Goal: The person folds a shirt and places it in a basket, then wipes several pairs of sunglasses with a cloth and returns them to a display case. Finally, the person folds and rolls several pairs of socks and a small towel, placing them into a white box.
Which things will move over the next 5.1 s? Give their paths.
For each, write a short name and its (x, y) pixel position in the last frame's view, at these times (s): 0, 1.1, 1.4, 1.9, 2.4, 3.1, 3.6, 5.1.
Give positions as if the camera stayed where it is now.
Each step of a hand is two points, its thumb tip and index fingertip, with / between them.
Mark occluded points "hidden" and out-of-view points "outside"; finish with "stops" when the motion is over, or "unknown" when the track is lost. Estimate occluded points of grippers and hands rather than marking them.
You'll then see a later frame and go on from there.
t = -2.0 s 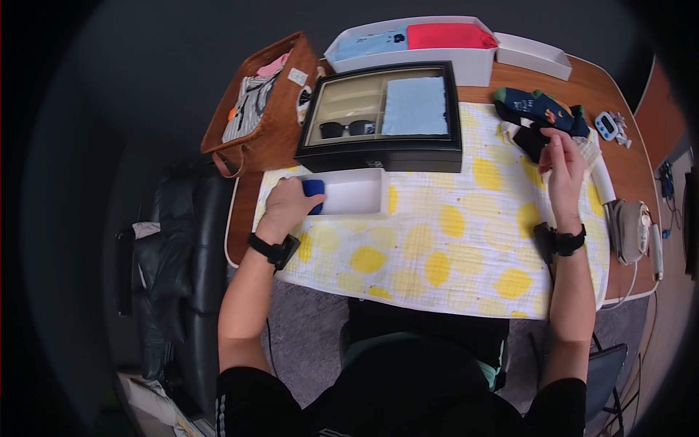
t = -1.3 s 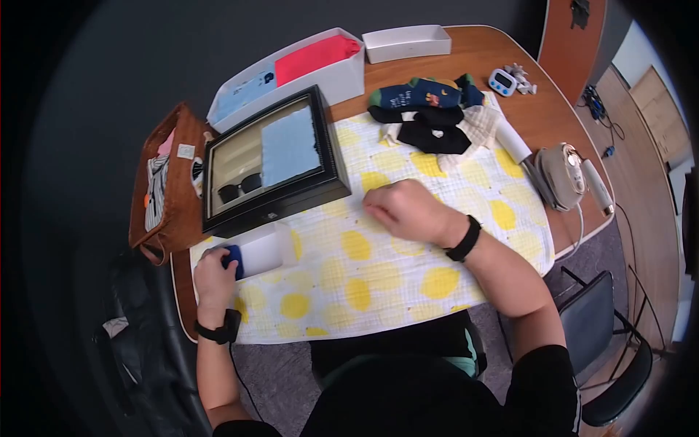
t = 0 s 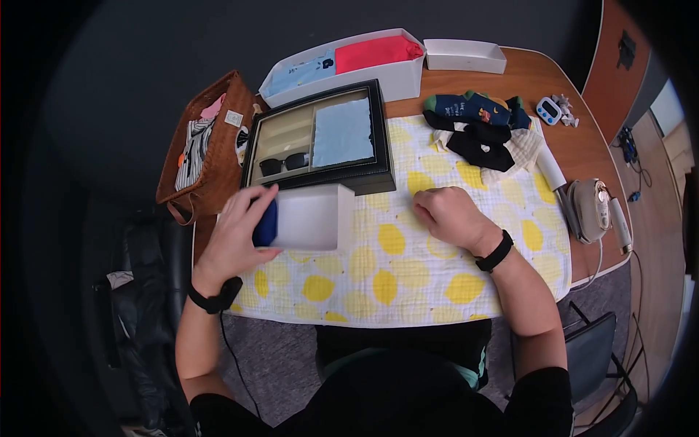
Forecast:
white rectangular box: (300, 219) (281, 154) stops
rolled bright blue socks: (265, 223) (276, 151) stops
navy sock with green toe and heel: (467, 108) (467, 108) (466, 106) (479, 80) (414, 227) (405, 220) (393, 240) (383, 244)
navy sock with green toe and heel: (518, 114) (518, 114) (518, 114) (518, 114) (518, 114) (518, 88) (418, 214) (386, 221)
left hand: (274, 250)/(276, 187) (384, 230)/(368, 235) (383, 224)/(366, 229) (382, 221)/(370, 223) (382, 225)/(386, 193) (378, 213)/(384, 193) (350, 238)/(373, 234) (344, 211)/(365, 224)
right hand: (421, 208)/(426, 209) (448, 155)/(452, 154) (482, 113)/(482, 98) (484, 61)/(482, 55) (429, 203)/(425, 205) (534, 80)/(537, 82) (448, 188)/(421, 193) (407, 207)/(401, 206)

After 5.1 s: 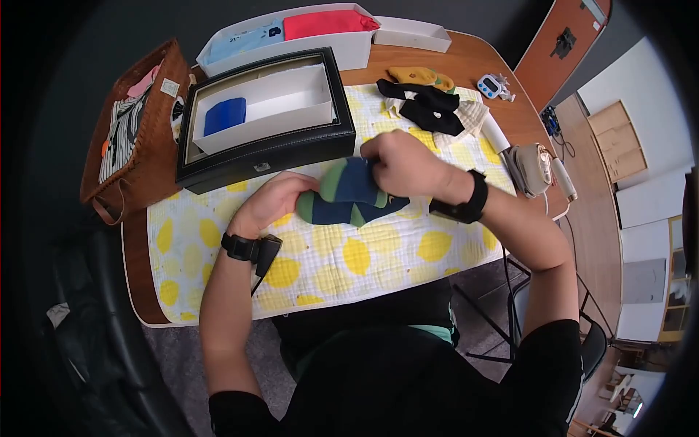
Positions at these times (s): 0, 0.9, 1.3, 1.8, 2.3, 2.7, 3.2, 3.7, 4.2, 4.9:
navy sock with green toe and heel: (345, 212) (343, 211) (347, 211) (402, 158) (359, 69) (401, 66) (396, 67) (403, 74) (406, 79) (409, 81)
navy sock with green toe and heel: (358, 182) (341, 205) (344, 206) (378, 157) (351, 69) (394, 68) (389, 68) (396, 75) (399, 79) (402, 82)
left hand: (308, 178)/(330, 190) (322, 205)/(325, 203) (319, 209)/(328, 193) (362, 130)/(389, 135) (316, 58)/(333, 43) (387, 107)/(390, 78) (375, 95)/(371, 78) (378, 89)/(378, 101) (376, 87)/(379, 95) (384, 104)/(382, 105)
right hand: (381, 167)/(372, 166) (359, 201)/(362, 187) (367, 213)/(361, 196) (408, 116)/(381, 83) (358, 57)/(370, 51) (410, 25)/(419, 35) (410, 33)/(413, 22) (414, 37)/(401, 31) stops

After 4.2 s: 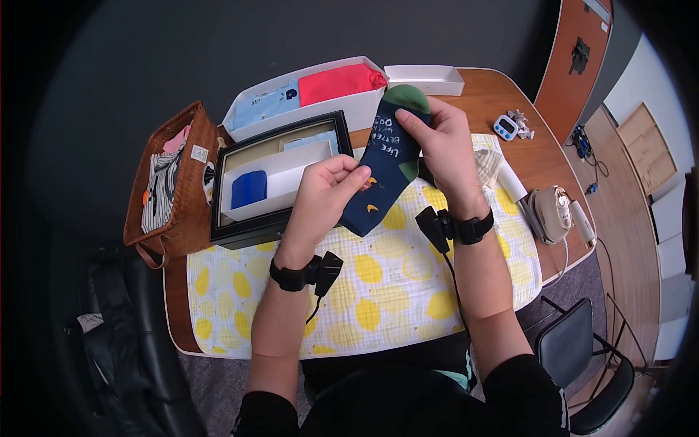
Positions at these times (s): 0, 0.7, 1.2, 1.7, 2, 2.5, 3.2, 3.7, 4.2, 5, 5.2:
navy sock with green toe and heel: (391, 162) (395, 164) (394, 167) (382, 186) (379, 177) (378, 183) (363, 191) (358, 198) (364, 193) (359, 186) (353, 186)
navy sock with green toe and heel: (388, 160) (391, 162) (391, 165) (380, 184) (377, 174) (375, 181) (360, 189) (355, 196) (361, 191) (356, 184) (351, 184)
left hand: (367, 170)/(372, 176) (377, 185)/(377, 185) (377, 184)/(375, 164) (378, 179)/(383, 170) (371, 174)/(378, 167) (392, 196)/(384, 172) (341, 157)/(339, 142) (323, 163)/(339, 154) (341, 154)/(358, 145) (358, 163)/(366, 161) (346, 159)/(358, 155)
right hand: (399, 113)/(391, 106) (400, 111)/(392, 107) (400, 113)/(394, 109) (372, 129)/(374, 115) (371, 138)/(366, 125) (375, 142)/(368, 131) (361, 158)/(348, 137) (372, 154)/(356, 148) (378, 149)/(359, 150) (363, 155)/(351, 132) (368, 160)/(345, 144)

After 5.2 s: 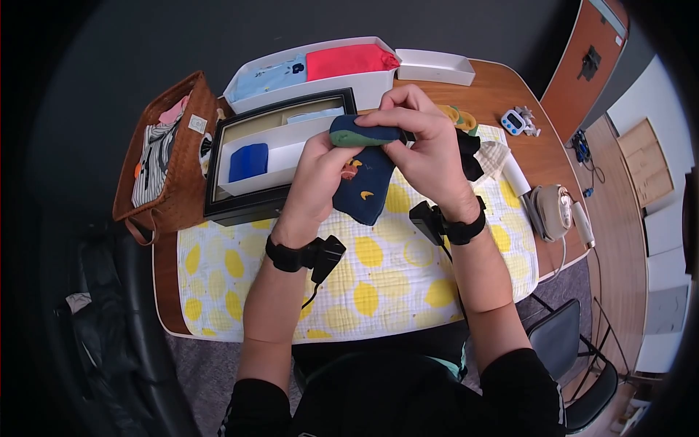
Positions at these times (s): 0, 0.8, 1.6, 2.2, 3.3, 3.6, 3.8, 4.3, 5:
navy sock with green toe and heel: (367, 164) (361, 147) (361, 151) (381, 127) (347, 119) (339, 121) (335, 117) (350, 117) (366, 131)
navy sock with green toe and heel: (365, 162) (358, 144) (359, 149) (379, 125) (345, 117) (337, 119) (333, 115) (348, 115) (364, 129)
left hand: (362, 134)/(374, 132) (360, 133)/(360, 112) (338, 115)/(359, 127) (367, 136)/(382, 137) (345, 138)/(359, 114) (349, 131)/(356, 117) (342, 128)/(354, 115) (327, 109)/(350, 105) (369, 143)/(365, 126)
right hand: (386, 138)/(364, 119) (379, 107)/(372, 101) (360, 136)/(368, 118) (377, 120)/(398, 98) (380, 147)/(365, 133) (370, 147)/(342, 115) (369, 145)/(334, 117) (369, 128)/(377, 79) (392, 106)/(370, 103)

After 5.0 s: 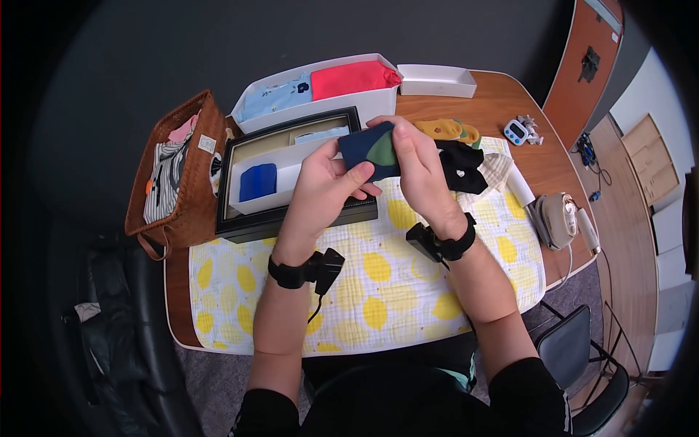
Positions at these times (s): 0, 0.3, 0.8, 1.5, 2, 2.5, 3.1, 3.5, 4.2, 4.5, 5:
navy sock with green toe and heel: (369, 152) (375, 160) (379, 167) (348, 157) (357, 162) (358, 162) (337, 153) (341, 154) (366, 160) (354, 158) (348, 154)
navy sock with green toe and heel: (367, 151) (373, 159) (377, 164) (346, 154) (355, 160) (356, 160) (335, 151) (339, 152) (364, 158) (352, 155) (346, 152)
left hand: (373, 164)/(369, 147) (388, 179)/(380, 162) (387, 176)/(383, 147) (363, 159)/(361, 135) (372, 163)/(372, 143) (372, 156)/(375, 142) (343, 141)/(347, 132) (358, 151)/(353, 133) (390, 164)/(378, 134) (370, 152)/(360, 133) (359, 147)/(354, 130)
right hand: (393, 128)/(372, 125) (391, 124)/(386, 146) (389, 134)/(381, 139) (372, 152)/(372, 142) (374, 153)/(371, 143) (379, 140)/(382, 148) (365, 152)/(378, 163) (374, 149)/(379, 146) (395, 138)/(402, 136) (387, 139)/(390, 136) (375, 147)/(367, 139)

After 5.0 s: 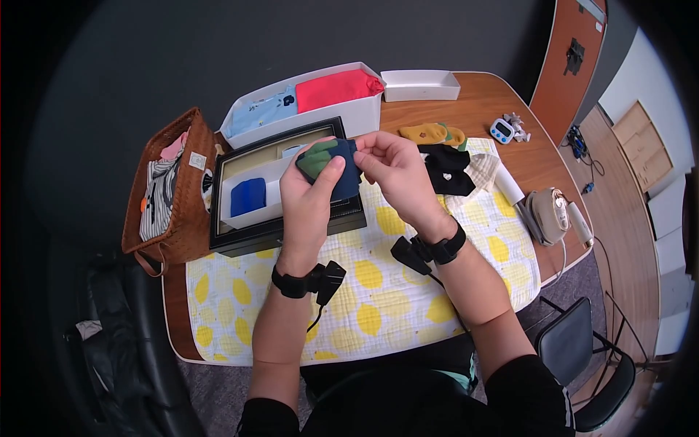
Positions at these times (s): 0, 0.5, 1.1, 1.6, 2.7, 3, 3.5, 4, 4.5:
navy sock with green toe and heel: (330, 166) (332, 165) (337, 164) (340, 164) (352, 173) (352, 173) (355, 173) (353, 176) (345, 178)
navy sock with green toe and heel: (328, 164) (330, 163) (334, 162) (337, 162) (349, 171) (349, 171) (353, 171) (351, 174) (342, 176)
left hand: (339, 159)/(335, 142) (344, 160)/(341, 137) (344, 161)/(336, 135) (333, 162)/(336, 141) (342, 168)/(347, 147) (349, 166)/(347, 148) (358, 169)/(350, 163) (362, 174)/(345, 170) (343, 157)/(346, 149)
right hand: (356, 158)/(348, 150) (359, 167)/(342, 146) (342, 189)/(346, 140) (344, 183)/(346, 140) (363, 149)/(360, 145) (360, 152)/(354, 143) (363, 151)/(362, 145) (361, 169)/(357, 150) (349, 177)/(351, 142)

